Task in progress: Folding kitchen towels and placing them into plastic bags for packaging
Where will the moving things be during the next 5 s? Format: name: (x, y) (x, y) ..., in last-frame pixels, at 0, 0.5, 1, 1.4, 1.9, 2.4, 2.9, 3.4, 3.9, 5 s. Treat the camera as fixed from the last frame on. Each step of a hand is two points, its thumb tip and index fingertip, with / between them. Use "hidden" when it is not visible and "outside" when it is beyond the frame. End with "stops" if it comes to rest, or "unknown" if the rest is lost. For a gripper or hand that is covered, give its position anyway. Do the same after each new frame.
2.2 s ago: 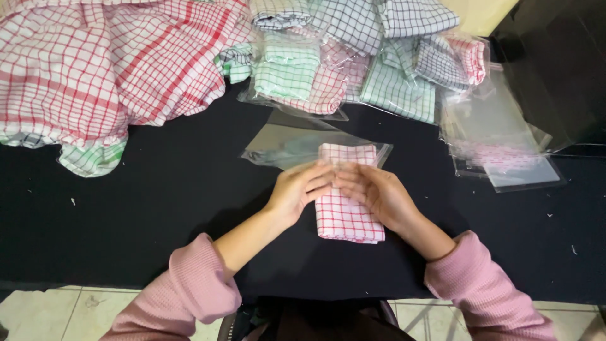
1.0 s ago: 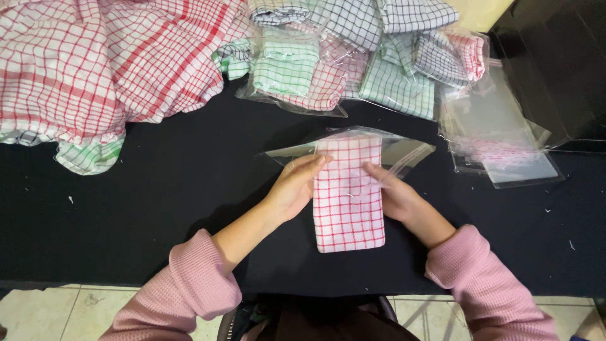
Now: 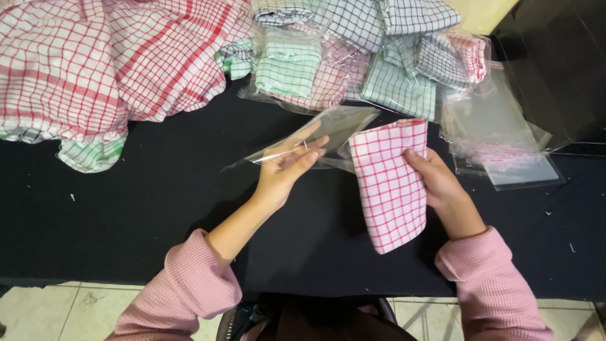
small folded red-checked towel: (391, 182) (392, 187) (379, 185) (372, 191) (367, 197) (364, 200) (365, 198) (365, 199) (361, 193) (358, 182)
clear plastic bag: (311, 140) (335, 143) (326, 152) (327, 152) (338, 144) (330, 147) (336, 144) (340, 152) (336, 151) (326, 153)
left hand: (318, 155)/(322, 150) (333, 167)/(335, 162) (336, 175)/(333, 151) (341, 181)/(339, 158) (349, 192)/(335, 138) (344, 188)/(339, 149) (343, 191)/(337, 146) (343, 199)/(344, 144) (341, 192)/(330, 133) (341, 172)/(340, 162)
right hand: (406, 149)/(397, 154) (419, 146)/(399, 152) (399, 150)/(386, 151) (386, 155)/(377, 156) (381, 157)/(376, 161) (374, 172)/(375, 158) (374, 166)/(374, 154) (387, 153)/(378, 156) (378, 168)/(400, 150) (369, 164)/(410, 150)

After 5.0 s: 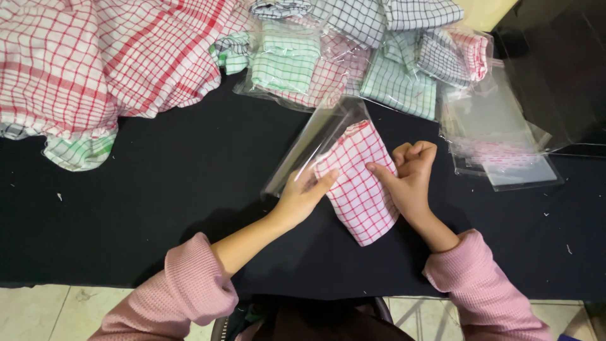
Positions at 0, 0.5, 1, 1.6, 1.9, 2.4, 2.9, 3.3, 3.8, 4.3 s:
small folded red-checked towel: (360, 182) (336, 157) (341, 145) (330, 170) (328, 171) (306, 174) (305, 176) (331, 154) (345, 138) (433, 57)
clear plastic bag: (327, 152) (312, 143) (305, 142) (306, 175) (306, 176) (308, 174) (309, 176) (333, 154) (348, 140) (439, 51)
left hand: (342, 172)/(341, 162) (308, 160)/(312, 152) (318, 147)/(326, 140) (357, 197)/(371, 226) (349, 237)/(355, 171) (359, 214)/(368, 183) (268, 142)/(232, 137) (305, 155)/(300, 141) (310, 142)/(312, 134) (306, 142)/(309, 140)
right hand: (371, 163)/(412, 150) (388, 156)/(406, 141) (375, 152)/(374, 147) (364, 164)/(358, 157) (363, 166)/(359, 155) (359, 173)/(345, 161) (371, 148)/(353, 155) (371, 153)/(383, 126) (360, 166)/(362, 149) (441, 57)/(479, 41)

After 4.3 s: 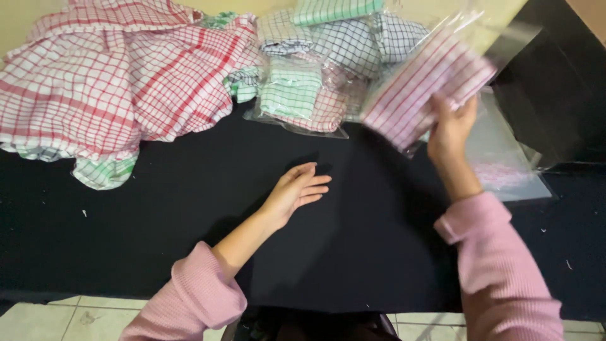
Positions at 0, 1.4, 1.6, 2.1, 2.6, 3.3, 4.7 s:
small folded red-checked towel: (428, 89) (406, 58) (403, 58) (419, 82) stops
clear plastic bag: (434, 83) (407, 53) (405, 55) (418, 76) stops
red-checked towel with striped border: (74, 95) (74, 95) (74, 95) (74, 95) (74, 95) (66, 94) (260, 173)
left hand: (313, 167)/(316, 165) (316, 175)/(318, 169) (316, 175)/(318, 169) (315, 177)/(317, 172) (302, 171)/(304, 162) (167, 118)/(162, 119) (324, 184)/(333, 171)
right hand: (436, 89)/(469, 75) (371, 119)/(400, 71) (375, 114)/(399, 72) (441, 123)/(444, 114) (449, 165)/(461, 152) (409, 204)/(408, 185) (379, 168)/(377, 160)

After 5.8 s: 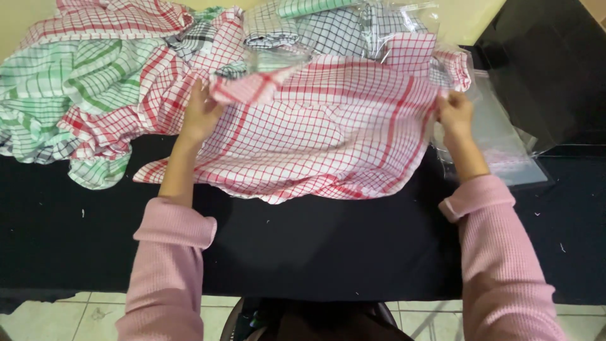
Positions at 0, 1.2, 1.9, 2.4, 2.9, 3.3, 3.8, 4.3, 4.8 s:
red-checked towel with striped border: (312, 133) (314, 163) (316, 162) (320, 163) (320, 167) (323, 203) (331, 174) (331, 169) (324, 158)
left hand: (230, 104)/(199, 75) (212, 195)/(209, 199) (245, 243)/(253, 209) (222, 203)/(236, 192) (213, 210)/(216, 212) (200, 291)/(204, 288) (220, 184)/(219, 179) (221, 156)/(224, 156) (226, 127)/(209, 116)
right hand: (439, 93)/(442, 91) (450, 202)/(458, 213) (425, 240)/(419, 237) (455, 241)/(457, 245) (460, 247)/(468, 250) (481, 294)/(506, 283) (442, 168)/(447, 161) (431, 165)/(428, 162) (433, 163)/(427, 161)

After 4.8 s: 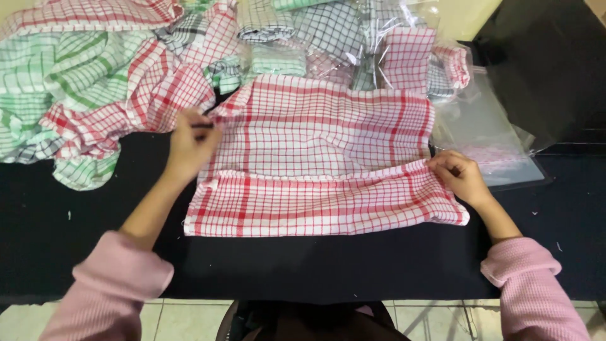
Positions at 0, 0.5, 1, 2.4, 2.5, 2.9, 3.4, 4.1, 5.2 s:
red-checked towel with striped border: (324, 163) (325, 156) (326, 158) (330, 187) (329, 191) (328, 188) (330, 186) (330, 188) (324, 180)
left hand: (221, 130)/(203, 118) (228, 147)/(229, 141) (210, 218)/(194, 222) (213, 222)/(192, 189) (234, 218)/(231, 193) (305, 244)/(309, 199) (257, 224)/(243, 183) (244, 210)/(242, 181) (241, 123)/(231, 114)
right hand: (433, 166)/(428, 164) (441, 146)/(436, 145) (455, 219)/(452, 206) (449, 215)/(466, 193) (436, 208)/(445, 188) (362, 219)/(357, 189) (407, 208)/(412, 183) (418, 213)/(411, 187) (399, 129)/(407, 124)

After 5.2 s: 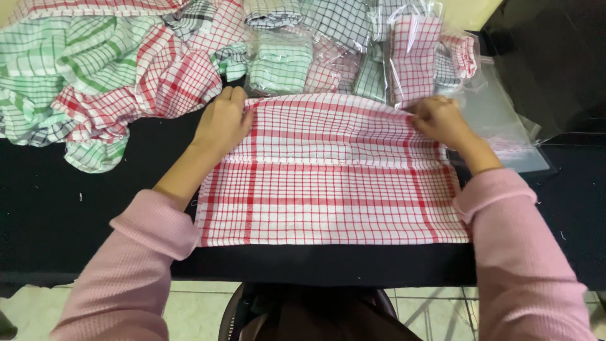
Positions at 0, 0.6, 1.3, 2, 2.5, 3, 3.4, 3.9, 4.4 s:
red-checked towel with striped border: (333, 170) (333, 206) (334, 207) (334, 208) (335, 205) (337, 205) (340, 204) (335, 200) (331, 200)
left hand: (252, 113)/(242, 104) (204, 199)/(207, 194) (208, 226)/(215, 222) (222, 251)/(222, 226) (310, 209)/(324, 184) (228, 173)/(207, 159) (226, 182)/(211, 188) (235, 193)/(221, 171) (221, 227)/(232, 218)
right hand: (409, 121)/(417, 116) (462, 216)/(451, 206) (469, 227)/(452, 217) (479, 244)/(453, 231) (364, 195)/(355, 171) (444, 185)/(462, 161) (454, 177)/(454, 180) (430, 209)/(443, 182) (450, 232)/(441, 217)

